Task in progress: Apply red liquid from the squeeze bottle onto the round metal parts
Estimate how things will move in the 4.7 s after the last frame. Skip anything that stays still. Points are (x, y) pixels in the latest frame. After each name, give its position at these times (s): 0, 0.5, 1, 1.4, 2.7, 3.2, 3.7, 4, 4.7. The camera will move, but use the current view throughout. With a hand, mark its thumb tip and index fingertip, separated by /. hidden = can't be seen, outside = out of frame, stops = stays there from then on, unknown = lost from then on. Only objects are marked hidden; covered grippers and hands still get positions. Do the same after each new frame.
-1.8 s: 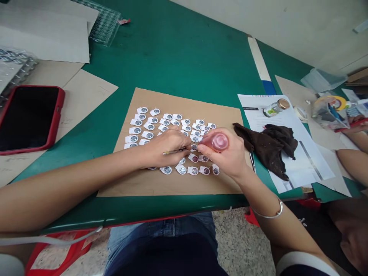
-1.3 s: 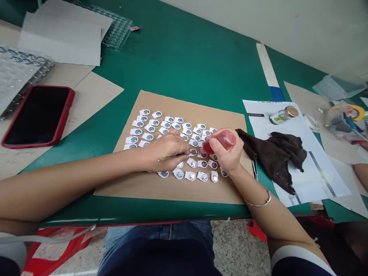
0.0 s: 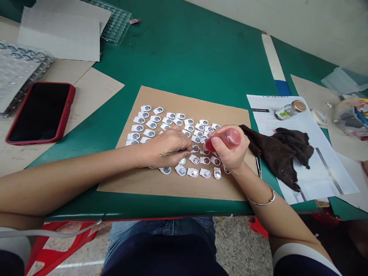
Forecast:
red squeeze bottle: (224, 140) (224, 139) (224, 138) (223, 139) (262, 126) (272, 122) (264, 119) (268, 119) (266, 117)
metal tweezers with yellow mark: (174, 153) (174, 152) (174, 152) (174, 153) (168, 145) (136, 118) (115, 102) (103, 93) (173, 77)
left hand: (188, 151)/(187, 156) (187, 151)/(187, 156) (186, 151)/(187, 156) (188, 151)/(187, 156) (190, 145)/(190, 146) (170, 124)/(164, 120) (143, 102)/(137, 100) (134, 91)/(127, 90) (187, 87)/(183, 86)
right hand: (211, 139)/(216, 135) (211, 138)/(217, 134) (210, 137)/(217, 134) (209, 137)/(217, 132) (276, 116)/(259, 119) (303, 108)/(269, 113) (284, 104)/(258, 116) (285, 104)/(260, 115) (291, 102)/(262, 114)

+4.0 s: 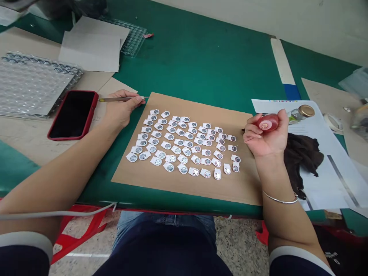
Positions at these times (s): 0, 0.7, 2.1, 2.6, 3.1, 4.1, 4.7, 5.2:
red squeeze bottle: (268, 123) (267, 122) (271, 128) (275, 129) (224, 126) (219, 132) (207, 136) (206, 136)
metal tweezers with yellow mark: (120, 99) (179, 84) (192, 94) (179, 103) (170, 160) (174, 166) (175, 185) (175, 187)
brown cardboard sheet with rows of metal parts: (191, 146) (192, 145) (187, 148) (182, 154) stops
left hand: (145, 97)/(139, 96) (192, 93)/(188, 92) (201, 101)/(199, 101) (195, 113)/(194, 113) (184, 157)/(185, 156) (184, 159)/(184, 160) (185, 163)/(182, 168) (185, 163)/(181, 169)
right hand: (284, 110)/(260, 120) (292, 108)/(263, 119) (277, 113)/(271, 119) (284, 115)/(280, 118) (217, 118)/(219, 118) (212, 125)/(215, 123) (195, 136)/(202, 131) (193, 136)/(201, 132)

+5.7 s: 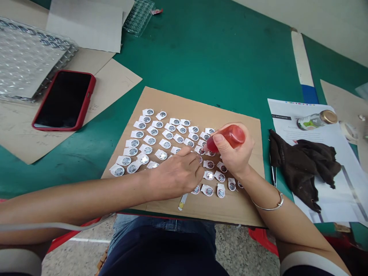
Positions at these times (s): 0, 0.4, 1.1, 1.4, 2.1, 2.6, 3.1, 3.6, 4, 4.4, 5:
red squeeze bottle: (227, 138) (227, 137) (228, 136) (230, 137) (231, 138) (233, 144) (244, 154) (238, 153) stops
metal tweezers with yellow mark: (186, 195) (185, 195) (185, 194) (184, 192) (183, 181) (189, 155) (186, 153) (184, 153) stops
left hand: (199, 167)/(193, 173) (198, 167)/(192, 174) (199, 166)/(194, 171) (199, 166)/(192, 171) (197, 162)/(191, 169) (200, 156)/(199, 160) (194, 154)/(198, 158) stops
right hand: (212, 137)/(221, 131) (213, 136)/(222, 131) (215, 134)/(224, 129) (216, 134)/(226, 130) (213, 139)/(224, 134) (212, 149)/(225, 130) (229, 152)/(238, 144) (222, 151)/(233, 143) stops

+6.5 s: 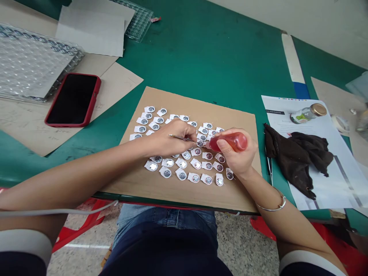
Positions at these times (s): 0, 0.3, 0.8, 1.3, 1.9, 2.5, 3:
red squeeze bottle: (229, 143) (227, 142) (227, 142) (227, 142) (275, 105) (244, 119) (233, 123)
metal tweezers with yellow mark: (183, 139) (183, 138) (182, 138) (182, 139) (195, 130) (187, 142) (188, 160)
left hand: (192, 144)/(194, 146) (192, 144)/(195, 146) (191, 143)/(195, 145) (192, 144)/(194, 145) (205, 133)/(205, 134) (200, 141)/(199, 143) (196, 145)/(194, 151)
right hand: (216, 142)/(222, 136) (215, 141)/(221, 136) (213, 142)/(221, 135) (213, 143)/(220, 136) (286, 86)/(268, 96) (244, 111)/(241, 109) (223, 118)/(229, 117)

